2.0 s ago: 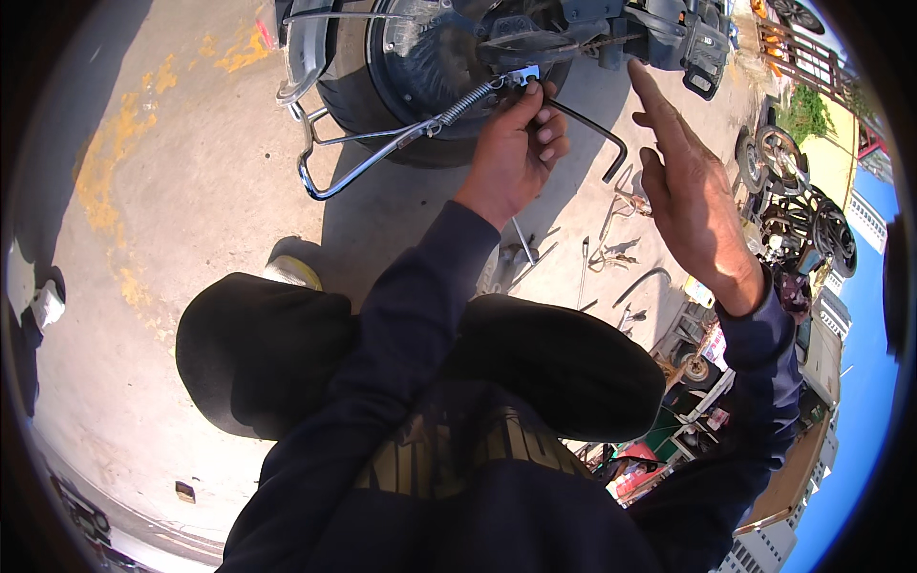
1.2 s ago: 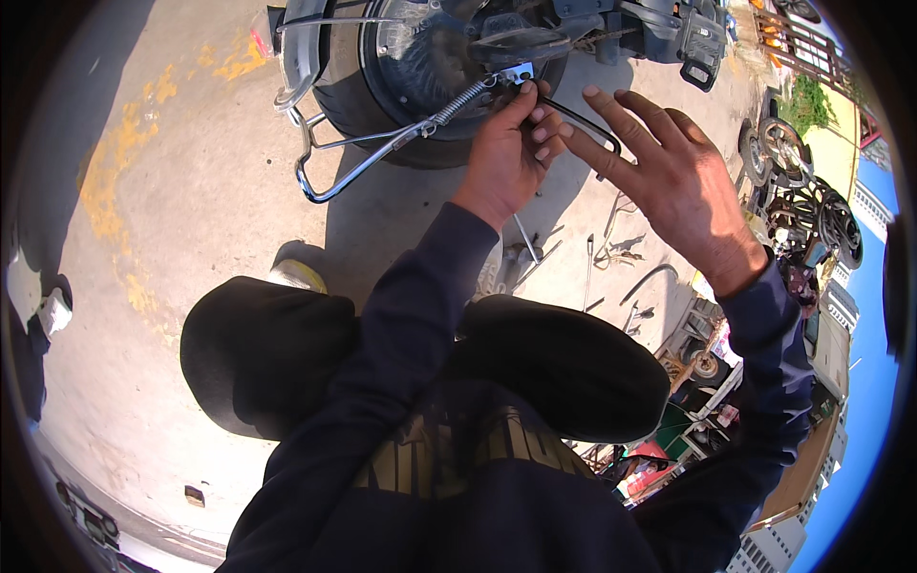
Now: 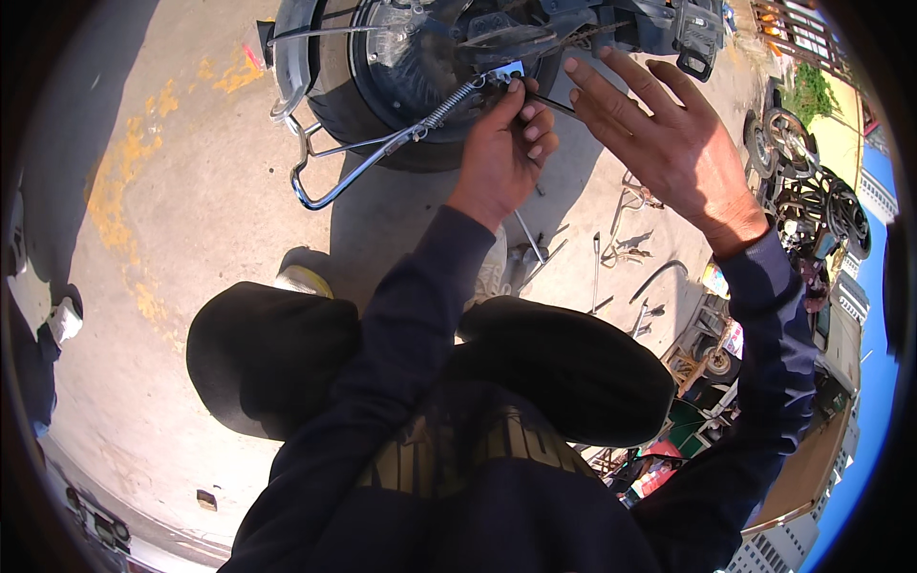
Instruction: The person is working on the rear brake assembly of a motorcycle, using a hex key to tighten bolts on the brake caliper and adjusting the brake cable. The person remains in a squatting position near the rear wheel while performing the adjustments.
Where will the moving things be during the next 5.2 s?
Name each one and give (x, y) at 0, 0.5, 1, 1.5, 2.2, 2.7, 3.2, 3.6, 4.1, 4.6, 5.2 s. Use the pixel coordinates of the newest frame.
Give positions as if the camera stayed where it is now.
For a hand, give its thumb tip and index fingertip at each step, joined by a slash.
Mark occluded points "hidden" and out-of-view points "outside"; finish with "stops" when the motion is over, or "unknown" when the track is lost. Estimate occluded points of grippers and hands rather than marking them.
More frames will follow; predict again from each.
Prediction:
black L-shaped hex key: (565, 109) (577, 113) (545, 108) (554, 189) (531, 185) (515, 182) stops
chrome kickstand with spring: (415, 130) (415, 130) (415, 130) (415, 130) (415, 130) (389, 135) (397, 129) (392, 131) (393, 131) (400, 128) (410, 129)
small metal bolt: hidden hidden hidden hidden (530, 129) hidden hidden hidden (514, 89) (515, 78) (509, 81)
left hand: (508, 82)/(529, 90) (506, 82)/(527, 90) (496, 83)/(523, 87) (529, 159)/(535, 152) (524, 119)/(528, 109) (436, 119)/(396, 120) (452, 108)/(410, 127) (451, 106)/(408, 125) (450, 104)/(407, 124) (458, 103)/(414, 126) (467, 104)/(421, 119)
right hand: (620, 132)/(594, 84) (603, 142)/(593, 105) (606, 129)/(579, 100) (557, 217)/(558, 203) (516, 159)/(541, 136) outside outside outside (518, 94)/(520, 80) (514, 89)/(524, 71) (520, 90)/(522, 72)

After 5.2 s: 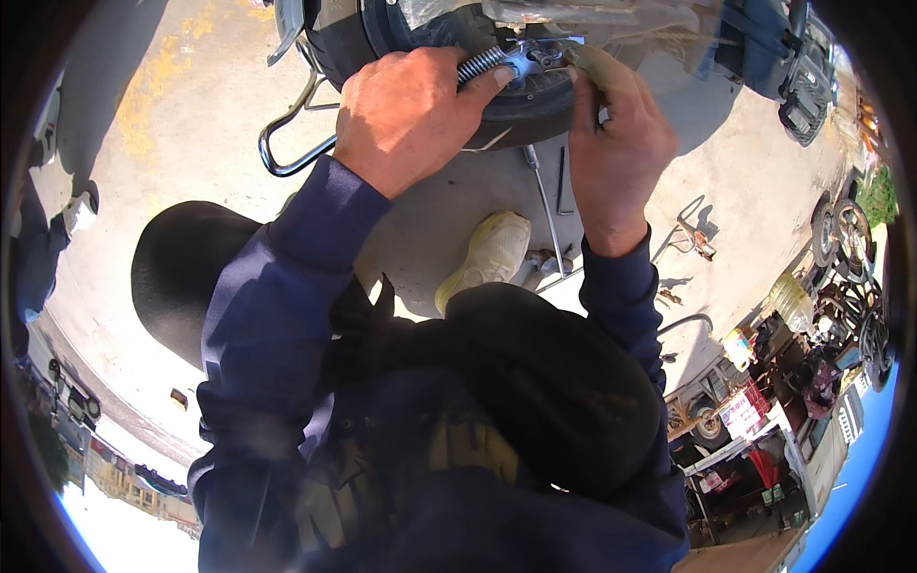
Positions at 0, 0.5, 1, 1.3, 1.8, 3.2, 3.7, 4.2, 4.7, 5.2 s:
small metal bolt: (567, 60) (570, 59) (594, 67) (573, 59) (572, 58) (576, 60) (571, 59) (566, 60) (561, 58) (552, 61)
right hand: (580, 76)/(587, 53) (584, 70)/(591, 47) (598, 80)/(614, 58) (586, 72)/(596, 53) (585, 69)/(589, 45) (585, 69)/(596, 52) (584, 68)/(594, 52) (579, 68)/(588, 51) (577, 65)/(589, 51) (568, 64)/(583, 59)

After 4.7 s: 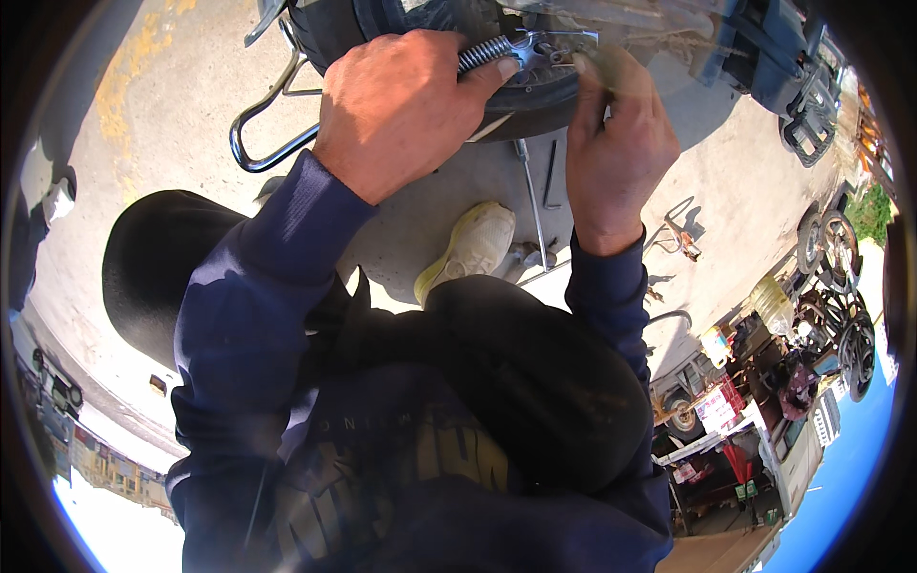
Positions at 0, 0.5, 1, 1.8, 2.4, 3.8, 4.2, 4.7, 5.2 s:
steel T-handle socket wrench: (534, 203) (534, 203) (534, 203) (534, 203) (534, 203) (530, 188) (639, 262) (790, 294) (760, 243)
left hand: (504, 69)/(446, 60) (502, 74)/(449, 74) (502, 71)/(451, 64) (506, 66)/(453, 59) (504, 67)/(452, 58) (506, 213)/(506, 180) (629, 164)/(614, 177) (657, 86)/(681, 103) (614, 74)/(642, 66)
right hand: (583, 61)/(599, 48) (574, 59)/(591, 55) (577, 52)/(598, 63) (576, 53)/(606, 66) (565, 55)/(599, 64) (534, 239)/(542, 238) (653, 302)/(640, 300) (815, 478)/(808, 371) (811, 431)/(826, 373)

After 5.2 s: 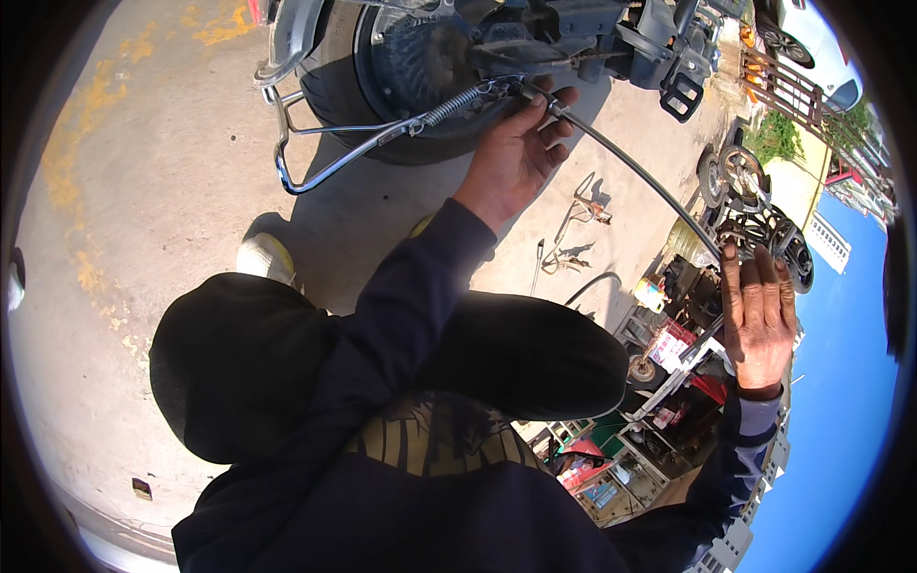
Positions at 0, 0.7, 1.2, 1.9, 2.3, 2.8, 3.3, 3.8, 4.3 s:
steel T-handle socket wrench: (648, 176) (636, 179) (640, 169) (632, 162) (635, 175) (634, 167) (636, 172) (640, 168) (654, 196)
left hand: (537, 98)/(554, 88) (532, 91)/(550, 91) (537, 88)/(553, 90) (546, 84)/(556, 89) (541, 81)/(548, 86) (553, 85)/(562, 95) (554, 86)/(560, 99) (550, 80)/(560, 94) (549, 88)/(559, 100)
right hand: (743, 287)/(730, 243) (701, 296)/(714, 260) (720, 260)/(725, 239) (708, 269)/(716, 228) (734, 283)/(729, 245) (712, 275)/(703, 227) (706, 274)/(694, 233) (741, 277)/(696, 241) (747, 304)/(728, 287)

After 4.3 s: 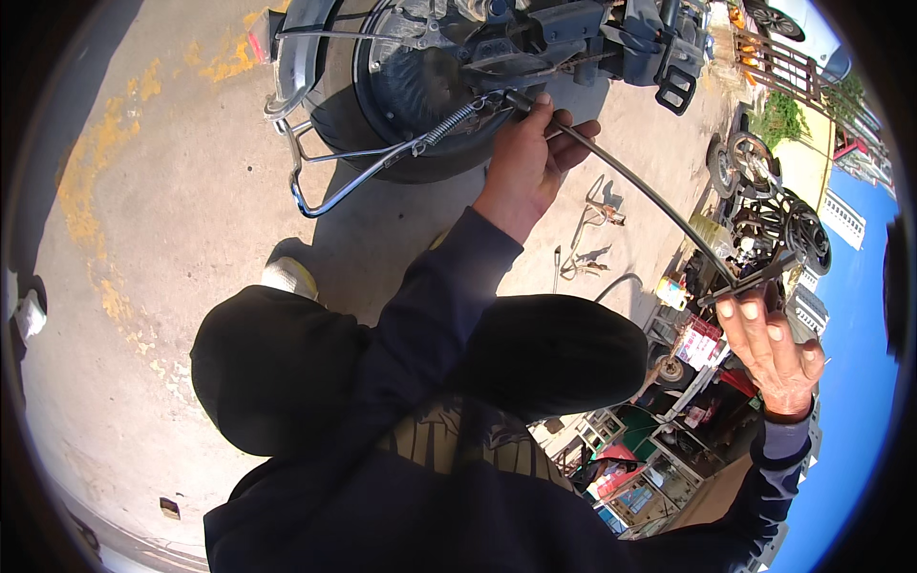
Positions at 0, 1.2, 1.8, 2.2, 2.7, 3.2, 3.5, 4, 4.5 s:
steel T-handle socket wrench: (648, 191) (657, 187) (650, 171) (656, 192) (648, 198) (669, 166) (645, 184) (656, 187) (659, 184)
right hand: (755, 287)/(730, 271) (723, 215)/(701, 252) (710, 226)/(706, 207) (744, 290)/(757, 295) (748, 232)/(724, 195) (753, 181)/(722, 205) (737, 273)/(713, 240) (748, 298)/(757, 270) (765, 293)/(793, 275)

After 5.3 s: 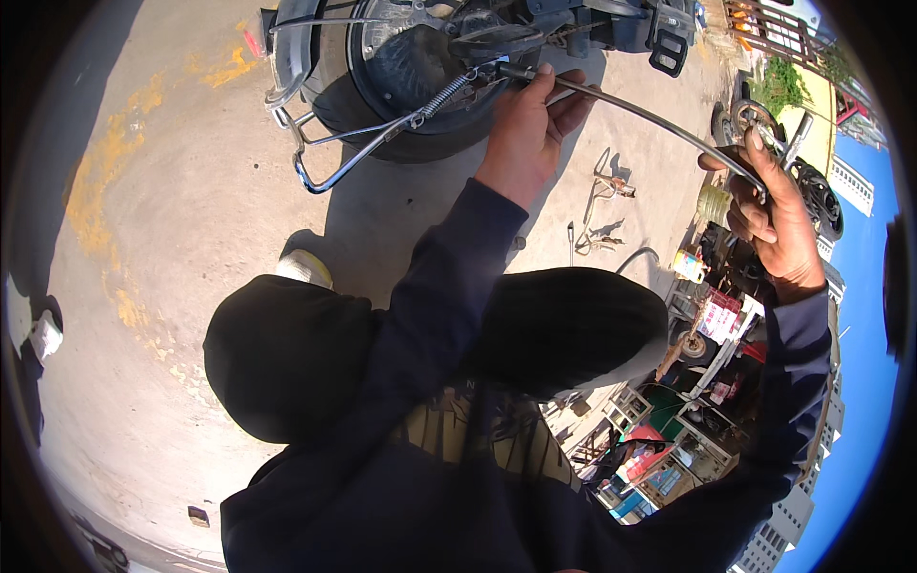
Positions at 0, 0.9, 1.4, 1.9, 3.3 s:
steel T-handle socket wrench: (661, 120) (655, 120) (656, 122) (652, 144) (675, 155)
left hand: (550, 69)/(562, 77) (553, 67)/(565, 77) (545, 65)/(557, 74) (548, 70)/(560, 79) (575, 84)/(586, 97)
right hand: (732, 161)/(714, 179) (774, 168)/(744, 211) (762, 178)/(743, 202) (709, 192)/(713, 161) (732, 212)/(732, 209)

